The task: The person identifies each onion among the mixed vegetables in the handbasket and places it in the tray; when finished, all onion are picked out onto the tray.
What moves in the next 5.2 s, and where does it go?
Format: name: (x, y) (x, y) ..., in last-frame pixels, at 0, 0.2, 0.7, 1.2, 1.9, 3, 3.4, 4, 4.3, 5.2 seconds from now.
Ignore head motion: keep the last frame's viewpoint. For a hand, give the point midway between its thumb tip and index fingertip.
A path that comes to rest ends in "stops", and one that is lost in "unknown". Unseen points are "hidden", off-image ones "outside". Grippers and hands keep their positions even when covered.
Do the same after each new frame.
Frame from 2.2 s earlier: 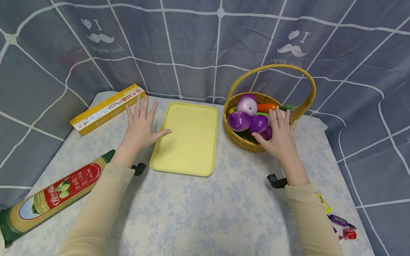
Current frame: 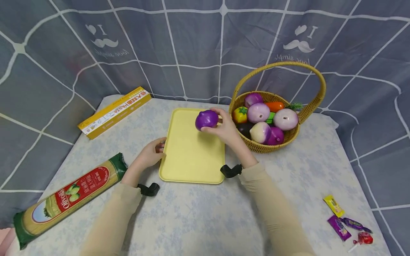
dark purple onion: (207, 120) (194, 122) (186, 122) stops
white and purple onion: (260, 132) (260, 132) (260, 132) (260, 132) (260, 132) (260, 132) (260, 131) (260, 131) (261, 130) (231, 120)
right hand: (205, 118) (191, 120) (185, 121) (185, 120) (207, 122) (265, 126) (262, 127) (259, 129) (260, 129) (232, 118)

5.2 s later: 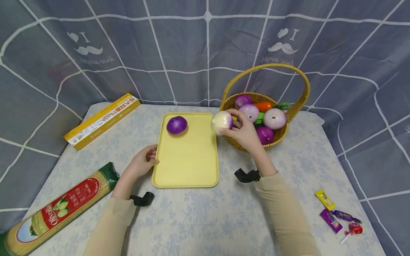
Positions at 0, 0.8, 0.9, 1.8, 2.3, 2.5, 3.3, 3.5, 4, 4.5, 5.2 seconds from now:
white and purple onion: (222, 123) (198, 127) stops
right hand: (222, 120) (197, 123) (198, 123) (201, 124) (200, 122) (201, 123) (244, 114) (250, 113) stops

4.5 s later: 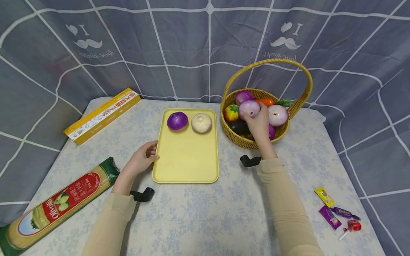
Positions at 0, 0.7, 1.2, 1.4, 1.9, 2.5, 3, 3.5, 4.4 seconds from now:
pale lilac onion: (249, 110) (250, 110) (243, 114) (233, 117) (200, 127) (183, 137) (178, 139) stops
right hand: (250, 107) (248, 109) (242, 112) (233, 115) (200, 125) (182, 135) (178, 137) (176, 138) (216, 130)

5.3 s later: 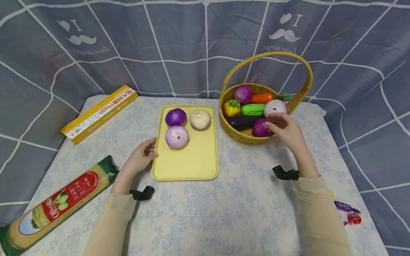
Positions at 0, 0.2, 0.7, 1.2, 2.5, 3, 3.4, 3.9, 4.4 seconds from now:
magenta onion: (262, 128) (262, 128) (262, 127) (260, 127) (244, 125) (214, 134) (204, 137) stops
right hand: (265, 118) (264, 120) (259, 125) (257, 126) (243, 122) (213, 132) (202, 133) stops

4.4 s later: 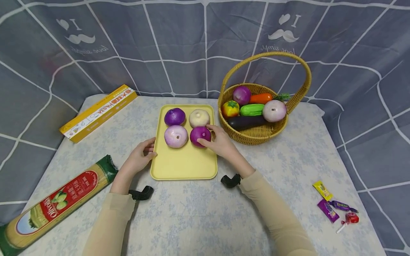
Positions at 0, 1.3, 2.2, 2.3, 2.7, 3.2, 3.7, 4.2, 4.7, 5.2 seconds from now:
pale pinkish-white onion: (274, 111) (274, 111) (267, 112) (265, 112) (261, 111) (261, 110) (260, 111) (248, 114) (205, 138) (178, 153)
right hand: (200, 132) (271, 112) (268, 112) (265, 112) (262, 114) (260, 112) (262, 112) (250, 116) (207, 140) (179, 156)

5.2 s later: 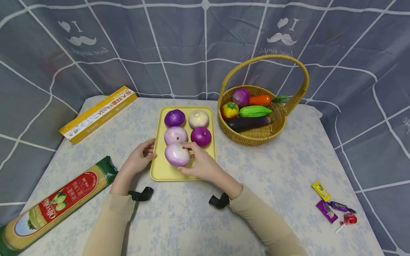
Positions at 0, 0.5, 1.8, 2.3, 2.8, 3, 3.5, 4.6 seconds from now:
pale pinkish-white onion: (177, 154) (175, 159) (166, 169) stops
right hand: (179, 157) (177, 162) (229, 118) (245, 97) (245, 96) (244, 96) (238, 99) (246, 106)

